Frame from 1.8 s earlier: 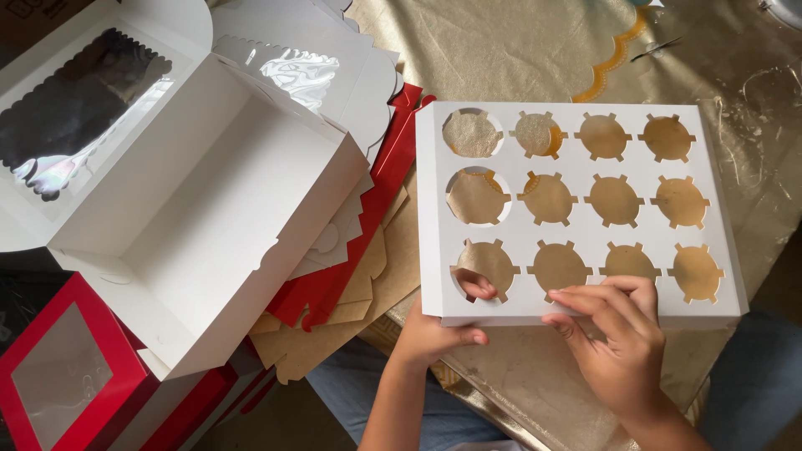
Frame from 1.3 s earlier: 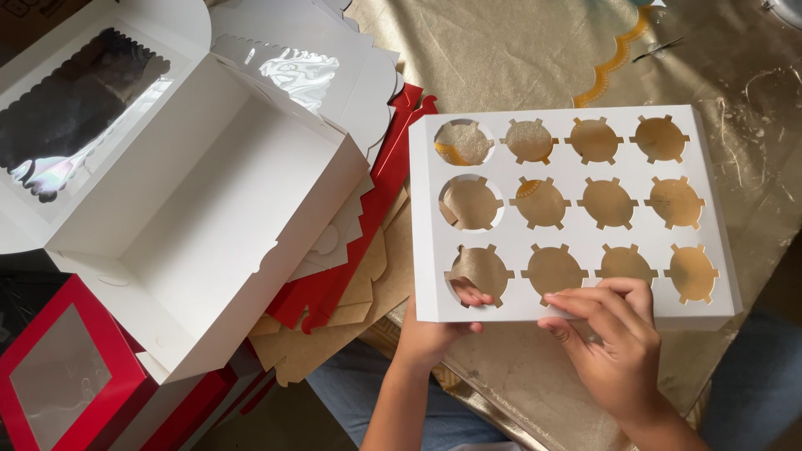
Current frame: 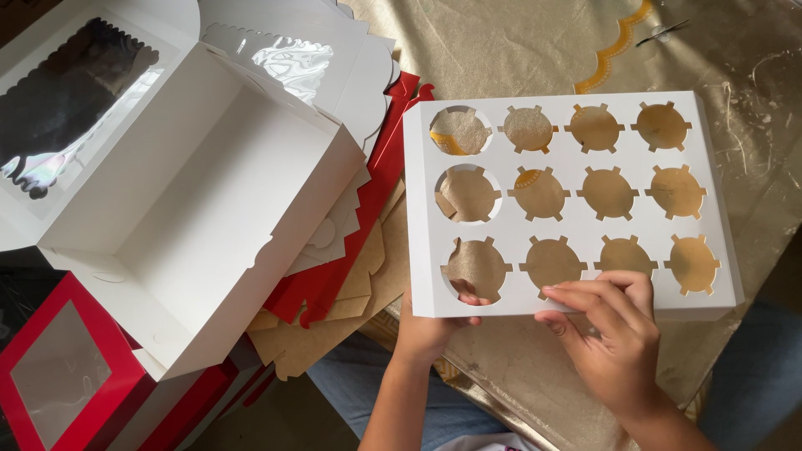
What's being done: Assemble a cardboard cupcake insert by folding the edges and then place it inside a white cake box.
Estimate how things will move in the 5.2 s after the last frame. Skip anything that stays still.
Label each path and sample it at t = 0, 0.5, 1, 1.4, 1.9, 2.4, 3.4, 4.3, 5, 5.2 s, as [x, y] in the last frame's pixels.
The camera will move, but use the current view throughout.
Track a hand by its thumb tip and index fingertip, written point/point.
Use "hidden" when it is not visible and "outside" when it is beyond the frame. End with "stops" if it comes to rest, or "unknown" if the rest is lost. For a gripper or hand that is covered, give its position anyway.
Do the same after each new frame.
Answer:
white twelve-hole cupcake insert: [571, 199] [562, 200] [553, 203] [553, 206] [560, 199] [572, 189] [543, 210] [563, 219] [553, 211] [549, 211]
left hand: [466, 293]/[467, 294] [496, 321]/[490, 279] [498, 302]/[499, 291] [499, 306]/[507, 295] [514, 304]/[509, 289] [519, 303]/[511, 273] [465, 273]/[463, 259] [485, 266]/[492, 278] [482, 264]/[488, 277] [480, 264]/[484, 273]
right hand: [535, 315]/[550, 289] [536, 321]/[551, 295] [536, 327]/[552, 301] [546, 335]/[560, 305] [538, 322]/[555, 294] [538, 307]/[530, 270] [518, 293]/[520, 281] [502, 298]/[512, 298] [495, 296]/[493, 247] [495, 299]/[491, 248]

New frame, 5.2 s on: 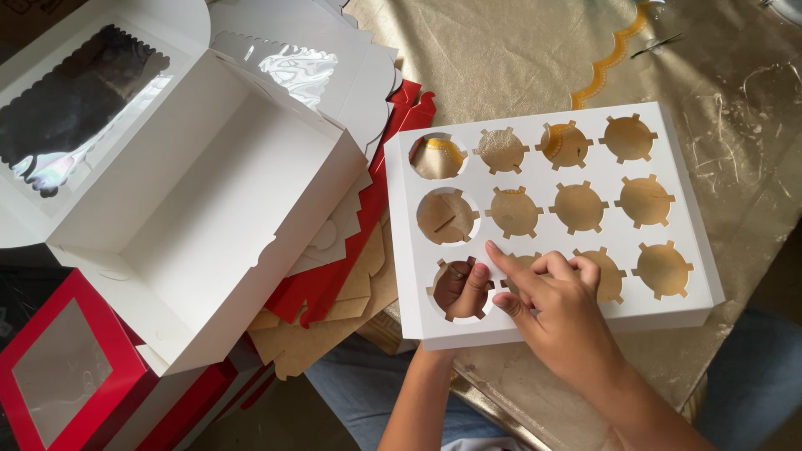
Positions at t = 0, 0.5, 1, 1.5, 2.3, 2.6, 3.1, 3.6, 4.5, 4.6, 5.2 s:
left hand: [479, 266]/[483, 275] [484, 272]/[488, 276] [486, 264]/[491, 274] [488, 270]/[488, 275] [463, 255]/[466, 251] [460, 256]/[468, 260] [465, 256]/[472, 264] [447, 263]/[473, 264] [455, 270]/[442, 267] [451, 264]/[446, 266] [448, 269]/[452, 267]
right hand: [493, 299]/[489, 249] [492, 308]/[488, 253] [491, 310]/[486, 255] [491, 313]/[485, 262] [494, 286]/[489, 246] [472, 284]/[456, 241] [474, 284]/[459, 245] [477, 295]/[459, 254] [483, 282]/[459, 238] [485, 280]/[459, 238] [484, 284]/[434, 259]

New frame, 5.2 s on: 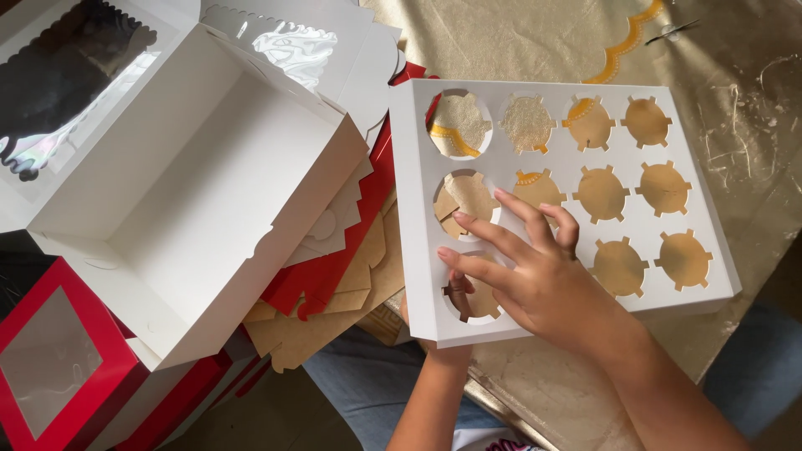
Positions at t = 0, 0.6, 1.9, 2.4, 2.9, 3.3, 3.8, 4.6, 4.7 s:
white twelve-hole cupcake insert: [569, 202] [584, 211] [589, 241] [568, 228] [580, 231] [586, 239] [591, 208] [575, 204] [580, 203]
left hand: [454, 265]/[458, 264] [430, 267]/[447, 255] [463, 284]/[458, 272] [447, 249]/[447, 242] [433, 243]/[442, 245] [422, 278]/[428, 254] [472, 265]/[475, 247] [508, 324]/[516, 285] [503, 320]/[511, 289]
right hand: [493, 283]/[442, 256] [511, 275]/[455, 253] [511, 293]/[453, 275] [547, 354]/[545, 307] [522, 357]/[518, 304] [544, 366]/[535, 329] [534, 329]/[533, 275] [567, 324]/[566, 292] [568, 323]/[570, 291]

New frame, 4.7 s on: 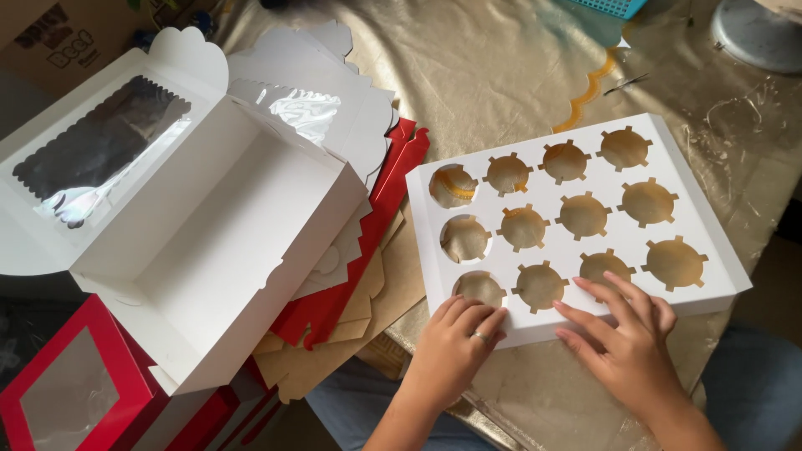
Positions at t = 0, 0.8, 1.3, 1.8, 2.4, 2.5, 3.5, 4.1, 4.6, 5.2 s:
white twelve-hole cupcake insert: [555, 225] [553, 227] [549, 215] [557, 218] [538, 214] [555, 209] [509, 153] [561, 153] [587, 152] [541, 205]
white cake box with window lid: [219, 241] [219, 241] [219, 241] [219, 241] [219, 241] [219, 241] [219, 241] [306, 225] [550, 238] [519, 206]
left hand: [499, 340]/[503, 310] [465, 330]/[458, 291] [450, 283]/[421, 245] [469, 329]/[437, 256] [396, 305]/[362, 261] [415, 315]/[369, 264] [328, 421]/[231, 300] [365, 293]/[382, 260] [464, 332]/[466, 291] [431, 304]/[400, 250]
right hand: [560, 339]/[558, 308] [695, 288]/[719, 266] [708, 238]/[702, 205] [729, 259]/[719, 220] [775, 295]/[720, 233] [786, 293]/[742, 233] unknown

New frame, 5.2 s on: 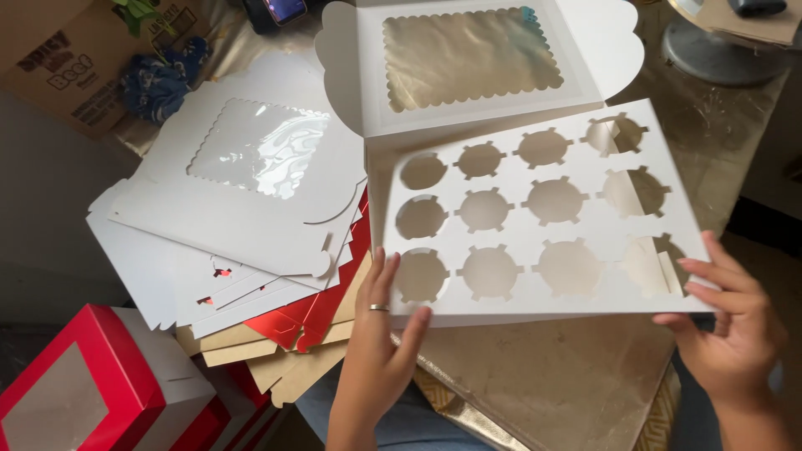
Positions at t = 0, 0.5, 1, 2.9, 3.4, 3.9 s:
white twelve-hole cupcake insert: [521, 208] [536, 193] [506, 202] hidden hidden [632, 223]
white cake box with window lid: [501, 207] [501, 207] [501, 207] [493, 204] [442, 159] [293, 188]
left hand: [421, 305]/[392, 254] [446, 327]/[388, 294] [449, 327]/[380, 269] [400, 329]/[372, 317] [327, 323]/[293, 321] [303, 294]/[293, 282]
right hand: [653, 311]/[700, 287] [658, 330]/[706, 294] [622, 307]/[646, 265] unknown

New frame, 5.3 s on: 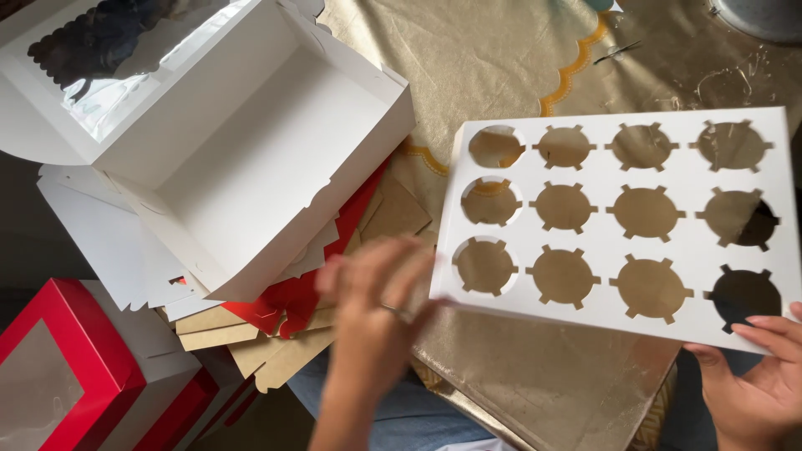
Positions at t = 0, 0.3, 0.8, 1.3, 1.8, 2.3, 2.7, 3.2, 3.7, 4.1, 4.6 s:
white twelve-hole cupcake insert: [604, 210] [663, 193] [553, 224] [555, 221] [557, 212] [555, 213] [551, 216] stops
white cake box with window lid: [257, 163] [257, 167] [217, 217] stops
left hand: [450, 300]/[434, 260] [286, 248]/[278, 228] [198, 318]/[197, 309] [451, 297]/[451, 263] [502, 323]/[500, 295] [525, 320]/[524, 296] [523, 321]/[519, 309] [517, 322]/[517, 308] [514, 320]/[512, 309] [511, 320]/[515, 306] [517, 323]/[514, 311]
right hand: [685, 342]/[737, 331] [724, 343]/[771, 345] [638, 338]/[680, 329] [649, 330]/[679, 314] [543, 324]/[552, 290] [536, 325]/[541, 297] [537, 321]/[542, 302] [534, 325]/[539, 303] [534, 319]/[535, 303] [535, 319]/[536, 304] [538, 321]/[536, 309]

